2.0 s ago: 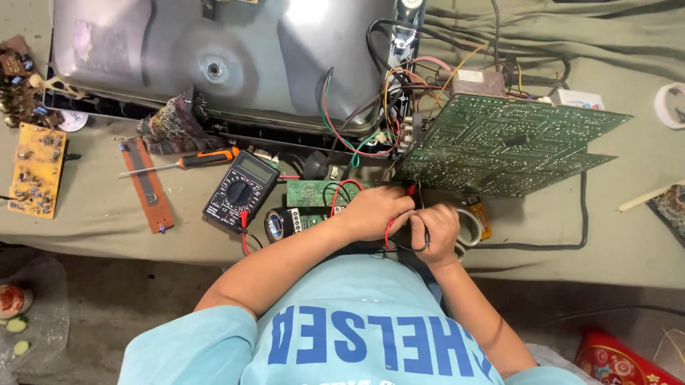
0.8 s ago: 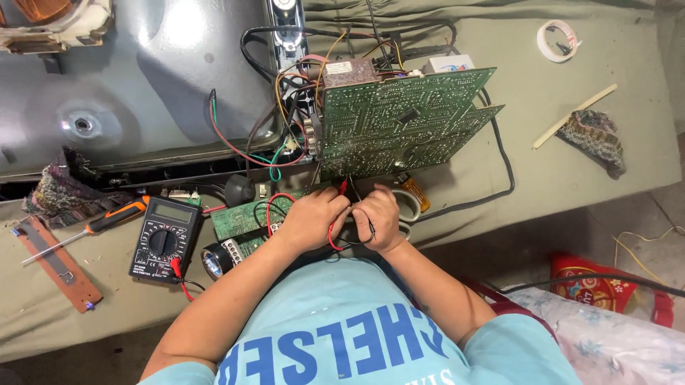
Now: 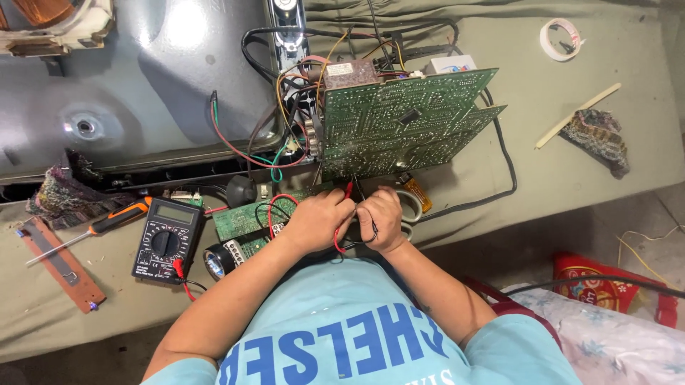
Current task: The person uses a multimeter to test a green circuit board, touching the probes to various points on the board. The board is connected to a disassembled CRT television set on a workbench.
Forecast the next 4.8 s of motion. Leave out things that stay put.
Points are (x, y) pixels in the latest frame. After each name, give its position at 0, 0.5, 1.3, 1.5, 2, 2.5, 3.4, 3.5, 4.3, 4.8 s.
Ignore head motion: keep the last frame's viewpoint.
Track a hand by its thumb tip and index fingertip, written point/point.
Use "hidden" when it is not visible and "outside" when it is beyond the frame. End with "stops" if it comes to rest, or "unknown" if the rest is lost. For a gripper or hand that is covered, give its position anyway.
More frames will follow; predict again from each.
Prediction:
red multimeter probe: (349, 190) (348, 186) (348, 188) (340, 182) (333, 185) stops
black multimeter probe: (363, 195) (363, 194) (361, 197) (361, 198) (355, 200) (354, 193) (344, 193) stops
left hand: (350, 217)/(343, 215) (350, 211)/(345, 209) (348, 213)/(345, 209) (342, 210)/(338, 209) (337, 210)/(333, 210) stops
right hand: (361, 208)/(360, 217) (362, 210)/(360, 217) (354, 209)/(355, 217) (354, 211)/(354, 217) (346, 215)/(344, 214) (345, 212)/(343, 209) (336, 212)/(336, 209) (338, 211)/(335, 209) (340, 214)/(336, 211) (346, 218)/(341, 216)

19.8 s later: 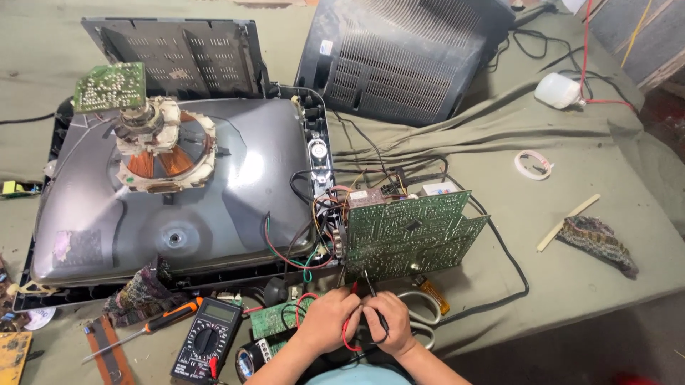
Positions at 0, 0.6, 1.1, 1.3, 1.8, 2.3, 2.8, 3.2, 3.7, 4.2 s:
red multimeter probe: (354, 289) (348, 293) (339, 291) (343, 282) (331, 283) (338, 279) stops
black multimeter probe: (372, 291) (380, 297) (375, 298) (374, 297) (368, 286) (365, 286) stops
left hand: (361, 311)/(353, 312) (347, 314)/(356, 303) (336, 319)/(352, 304) (337, 301)/(350, 290) (334, 289)/(335, 276) (338, 284)/(340, 284) (338, 282)/(337, 284) stops
right hand: (367, 307)/(365, 313) (375, 307)/(367, 291) (380, 315)/(362, 302) (370, 334)/(359, 306) (364, 299)/(370, 274) (370, 299)/(368, 280) (370, 293)/(367, 279) (371, 284)/(369, 278) (374, 289)/(366, 285) (368, 283)/(363, 281)

